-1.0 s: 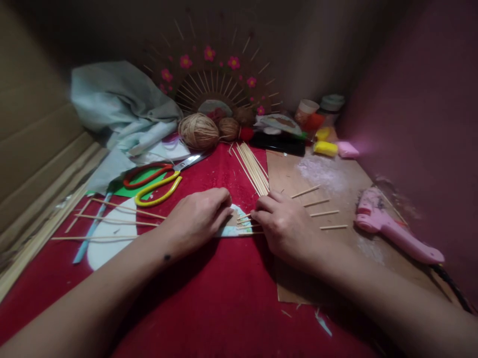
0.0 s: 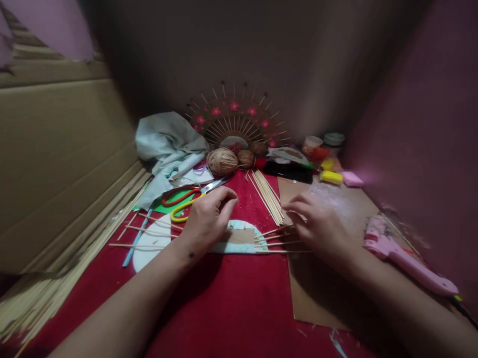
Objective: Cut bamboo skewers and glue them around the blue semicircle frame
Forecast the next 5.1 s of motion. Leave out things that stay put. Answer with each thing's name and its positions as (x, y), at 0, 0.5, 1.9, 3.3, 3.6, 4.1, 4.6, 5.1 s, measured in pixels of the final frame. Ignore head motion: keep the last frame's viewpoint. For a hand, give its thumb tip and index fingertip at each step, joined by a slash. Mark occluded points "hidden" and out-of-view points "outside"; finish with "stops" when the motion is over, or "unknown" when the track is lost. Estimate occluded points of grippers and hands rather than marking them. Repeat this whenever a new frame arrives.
bamboo skewer: hidden hidden (249, 246) (258, 207) (300, 196) (287, 184) (281, 187) (279, 189)
left hand: (235, 200)/(236, 203) (228, 201)/(235, 201) (248, 198)/(250, 203) (239, 70)/(241, 64) (261, 149)/(269, 138) (276, 226)/(286, 201) (275, 233)/(282, 206) (275, 233)/(281, 207)
right hand: (287, 211)/(278, 213) (278, 205)/(276, 201) (249, 272)/(258, 274) (271, 256)/(277, 260) (287, 215)/(288, 227) (287, 221)/(287, 225) (275, 244)/(277, 234) (275, 240)/(277, 235)

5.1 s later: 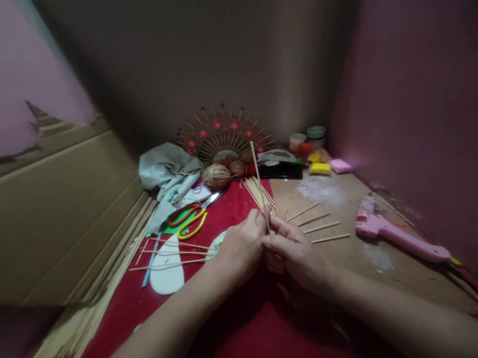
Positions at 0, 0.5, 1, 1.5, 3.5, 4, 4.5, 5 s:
pink hot glue gun: (394, 232) (394, 232) (394, 232) (394, 232) hidden (224, 247) (222, 249) (221, 252)
bamboo skewer: (261, 193) (261, 194) (260, 191) (226, 220) (182, 222) (174, 219) (178, 217) (178, 217)
left hand: (268, 233)/(271, 208) (271, 234)/(270, 212) (257, 224)/(263, 205) (252, 232)/(249, 239) (196, 220)/(200, 223) (193, 215)/(199, 214) stops
right hand: (259, 239)/(262, 234) (258, 234)/(262, 231) (264, 241)/(262, 233) (251, 258)/(250, 272) unknown

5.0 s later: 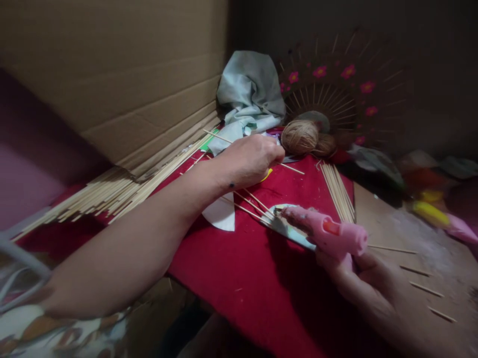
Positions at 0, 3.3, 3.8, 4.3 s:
pink hot glue gun: (329, 235) hidden hidden outside
bamboo skewer: (254, 151) (250, 173) (252, 176) (253, 179)
left hand: (275, 162)/(276, 168) (267, 185)/(266, 192) (266, 192)/(261, 196) (266, 191)/(258, 197)

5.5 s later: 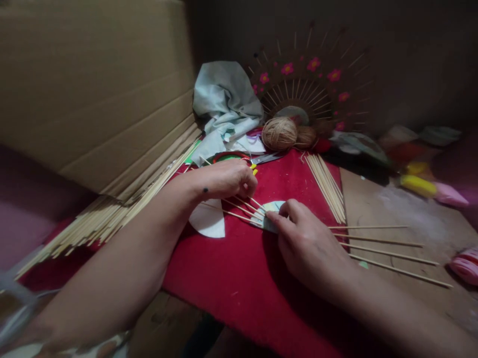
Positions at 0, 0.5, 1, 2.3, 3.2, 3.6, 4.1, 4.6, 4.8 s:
right hand: (282, 227)/(269, 221) (283, 226)/(268, 219) (280, 227)/(266, 222) (279, 226)/(265, 223) (286, 223)/(271, 219) (339, 229)/(322, 222) (365, 231)/(346, 225) (429, 199)/(436, 209) (424, 199)/(416, 209)

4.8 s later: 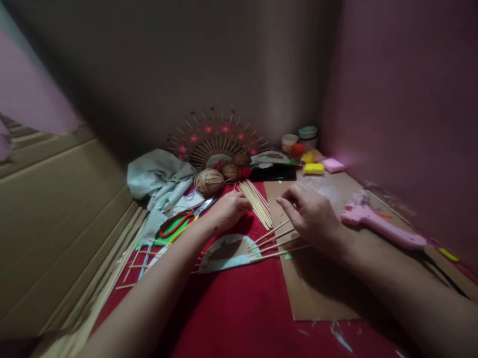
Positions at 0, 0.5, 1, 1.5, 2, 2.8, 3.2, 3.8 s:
bamboo skewer: hidden hidden (249, 210) (248, 210) (242, 226) (240, 232) (240, 237) (248, 260)
right hand: (281, 197)/(283, 205) (286, 194)/(283, 201) (285, 197)/(281, 202) (273, 204)/(267, 206) (267, 221)/(261, 226) (265, 224)/(258, 229) (262, 233)/(255, 236) (263, 240)/(258, 249)

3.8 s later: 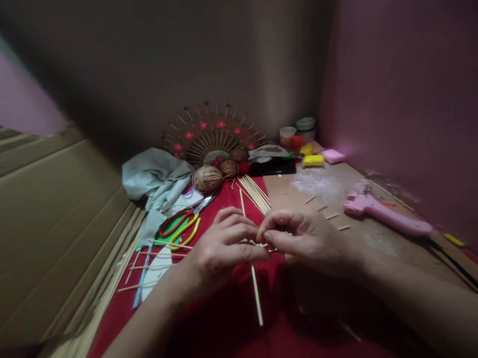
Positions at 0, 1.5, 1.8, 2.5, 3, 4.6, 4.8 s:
pink hot glue gun: (382, 211) hidden (378, 176) (264, 231) (268, 230) (283, 230) (277, 229)
bamboo skewer: (251, 257) (173, 223) (173, 229) (167, 232) stops
left hand: (255, 255)/(271, 257) (193, 227)/(196, 232) (191, 230)/(192, 237) (183, 236)/(188, 241) (181, 238)/(188, 243) (186, 238)/(191, 242) (186, 238)/(191, 243)

